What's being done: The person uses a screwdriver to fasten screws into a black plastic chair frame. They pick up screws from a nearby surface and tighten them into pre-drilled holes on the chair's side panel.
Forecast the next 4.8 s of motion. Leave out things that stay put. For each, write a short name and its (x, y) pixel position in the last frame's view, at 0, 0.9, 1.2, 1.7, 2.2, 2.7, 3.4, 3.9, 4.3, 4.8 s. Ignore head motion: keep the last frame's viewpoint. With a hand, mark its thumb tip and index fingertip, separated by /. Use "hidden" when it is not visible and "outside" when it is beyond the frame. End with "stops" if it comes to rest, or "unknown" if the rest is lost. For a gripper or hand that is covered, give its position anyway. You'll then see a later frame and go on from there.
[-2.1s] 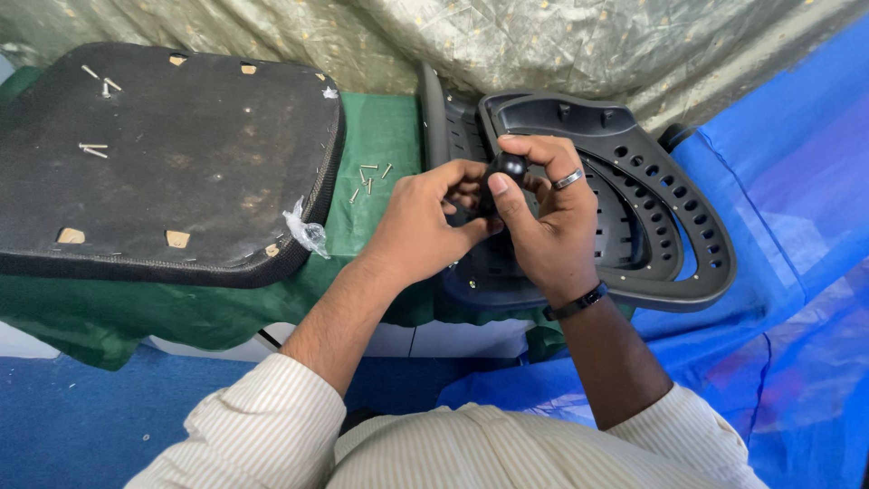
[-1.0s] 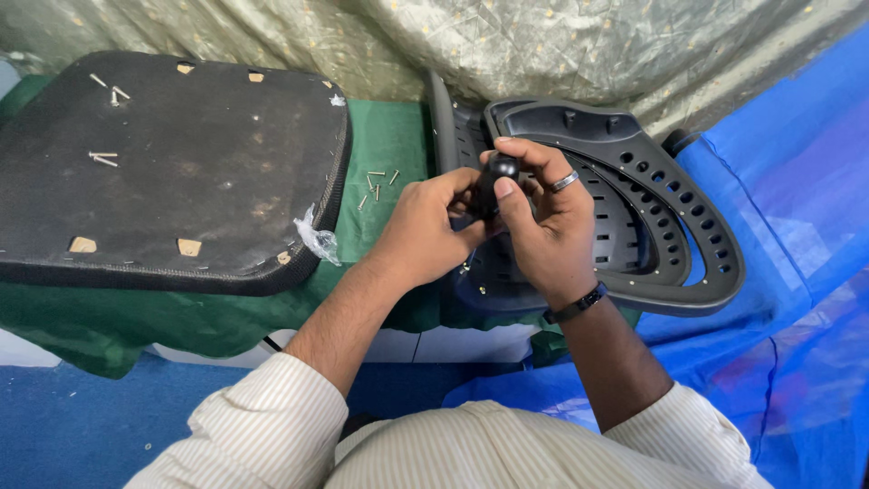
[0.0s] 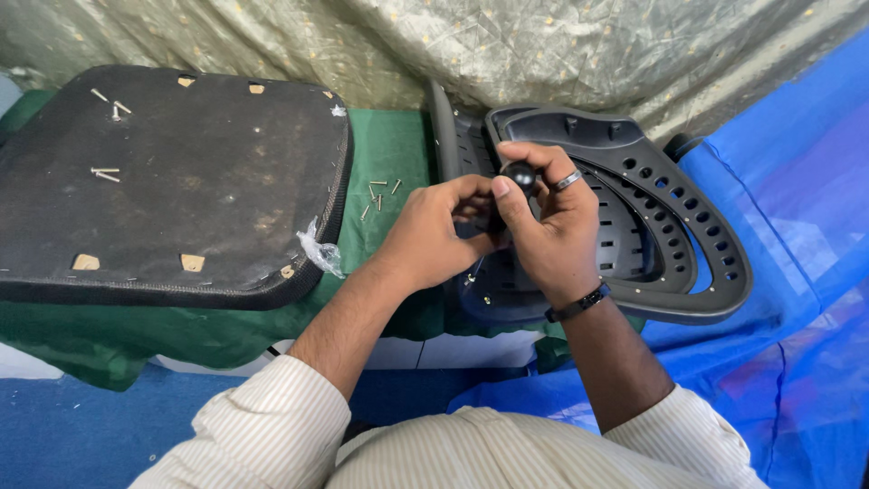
left hand: (505, 239)/(499, 202) (506, 235)/(497, 197) (505, 235)/(482, 213) (502, 234)/(493, 202) (501, 234)/(483, 197) (502, 234)/(496, 192) (502, 233)/(493, 183) (497, 230)/(469, 211) (492, 231)/(485, 194) (495, 235)/(487, 180)

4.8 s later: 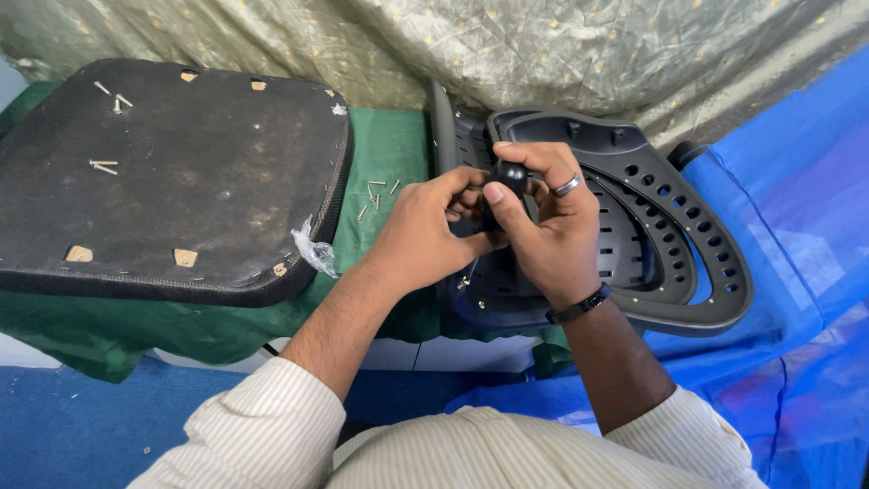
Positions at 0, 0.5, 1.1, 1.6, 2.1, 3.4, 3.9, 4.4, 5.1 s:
black-handled screwdriver: (496, 201) (500, 198) (497, 203) (505, 203) (505, 212) (510, 216) (514, 218) (513, 218) (543, 239)
black plastic chair frame: (603, 228) (603, 228) (603, 228) (603, 228) (603, 228) (603, 228) (603, 228) (603, 228) (549, 215)
left hand: (497, 239)/(490, 184) (497, 253)/(494, 216) (492, 235)/(491, 211) (494, 241)/(495, 208) (502, 247)/(501, 209) (508, 243)/(504, 205) (507, 257)/(500, 214) (479, 280)/(482, 232) (462, 286)/(453, 271)
right hand: (495, 190)/(503, 153) (505, 185)/(512, 144) (505, 185)/(514, 145) (519, 188)/(525, 154) (518, 194)/(524, 156) (521, 207)/(537, 163) (517, 208)/(538, 155) (525, 207)/(535, 157) (570, 189)/(578, 155)

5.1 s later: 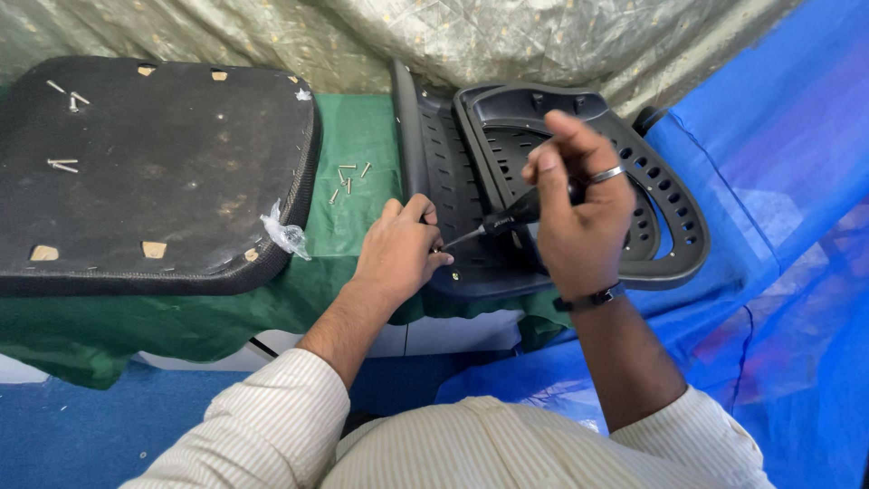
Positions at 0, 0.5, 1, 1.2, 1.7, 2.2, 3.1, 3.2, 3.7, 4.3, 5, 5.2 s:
black-handled screwdriver: (521, 211) (507, 191) (540, 188) (534, 194) (486, 237) (478, 246) (459, 249) (456, 248) (462, 247) (458, 247) (459, 250) (467, 249)
black plastic chair frame: (523, 183) (540, 193) (527, 191) (524, 190) (541, 187) stops
left hand: (447, 266)/(436, 252) (453, 264)/(437, 252) (444, 267)/(448, 250) (451, 264)/(449, 254) (459, 261)/(442, 253) (456, 258)/(423, 232) (439, 264)/(421, 261) stops
right hand: (545, 157)/(551, 122) (519, 137)/(540, 121) (575, 116)/(589, 114) (558, 116)/(572, 117) (464, 239)/(467, 245) (450, 253)/(464, 258) (438, 253)/(441, 244) (441, 253)/(438, 244) (438, 252)/(445, 246) (442, 251)/(443, 245) (444, 251)/(444, 244) (441, 253)/(456, 249)

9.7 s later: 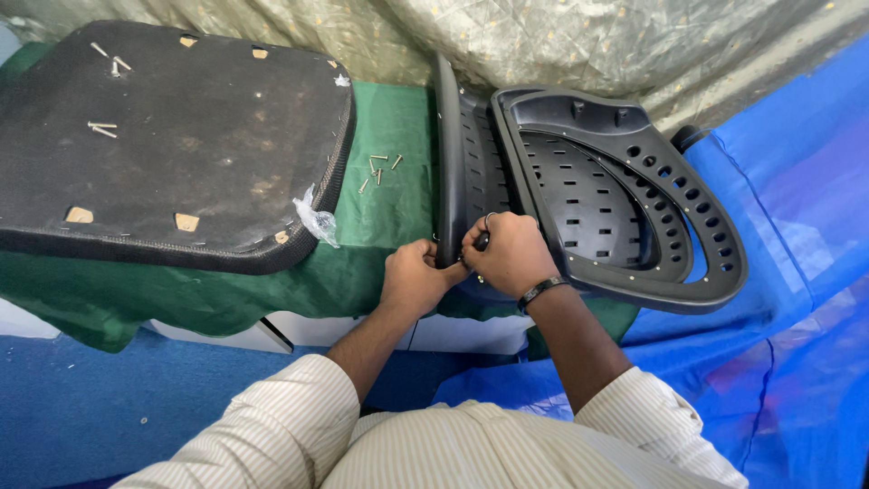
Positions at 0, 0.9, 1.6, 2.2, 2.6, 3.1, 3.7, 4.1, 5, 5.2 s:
black-handled screwdriver: (483, 242) (481, 242) (483, 244) (489, 244) (490, 240) (488, 239) (507, 228) (513, 241) (535, 212) (534, 206)
black plastic chair frame: (573, 197) (578, 197) (580, 199) (579, 197) (578, 196) (579, 197) (581, 200) (565, 191) (535, 178) (540, 176)
metal screw: (464, 257) (462, 259) (465, 256) (467, 253) (467, 251) (469, 249) (440, 209) (372, 202) (367, 176) (367, 176)
left hand: (466, 271)/(444, 264) (468, 269)/(445, 264) (468, 272)/(445, 266) (469, 269)/(443, 257) (469, 270)/(444, 258) (469, 273)/(435, 231) (433, 223)/(430, 215) (361, 207)/(365, 198) (419, 200)/(427, 219) (416, 212)/(431, 216)
right hand: (470, 251)/(473, 246) (473, 251)/(469, 247) (476, 256)/(474, 247) (470, 254)/(481, 250) (467, 254)/(478, 246) (476, 249)/(472, 239) (461, 225)/(475, 218) (494, 239)/(506, 204) (532, 195)/(567, 171) (532, 187)/(568, 163)

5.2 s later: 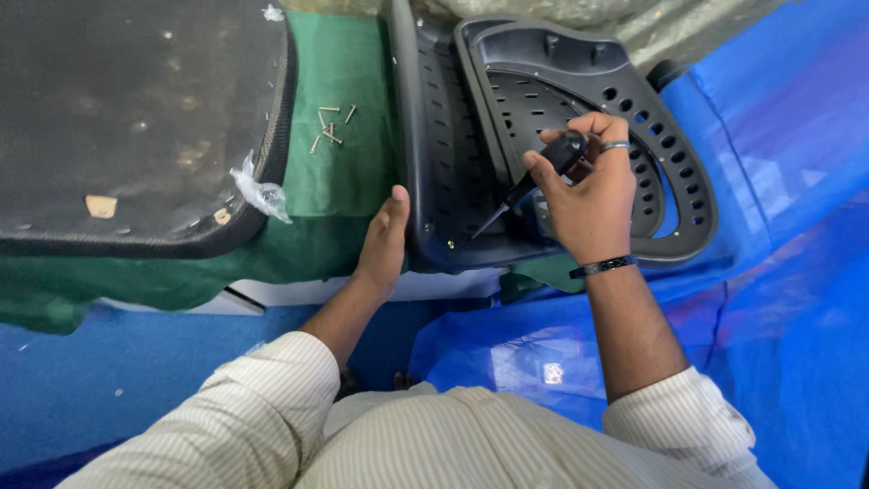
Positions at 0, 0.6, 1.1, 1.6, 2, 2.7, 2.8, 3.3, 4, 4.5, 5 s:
black-handled screwdriver: (534, 178) (513, 188) (509, 190) (499, 193) (490, 191) (499, 183) stops
black plastic chair frame: (536, 140) (522, 154) (530, 155) (538, 151) stops
left hand: (397, 187)/(412, 184) (448, 262)/(440, 261) (455, 266)/(446, 263) (461, 266)/(447, 264) (457, 260)/(448, 259) (459, 261)/(448, 261) (460, 260)/(450, 261) (459, 264)/(449, 258) (459, 262)/(449, 256) (461, 264)/(451, 259) (442, 232)/(416, 259)
right hand: (530, 155)/(572, 127) (507, 171)/(545, 140) (501, 176)/(535, 147) (496, 189)/(510, 141) (494, 189)/(502, 145) (519, 161)/(520, 134) (514, 158)/(520, 138) (510, 156)/(514, 137) (528, 149)/(525, 128) (519, 150)/(518, 138) (525, 149)/(528, 130)

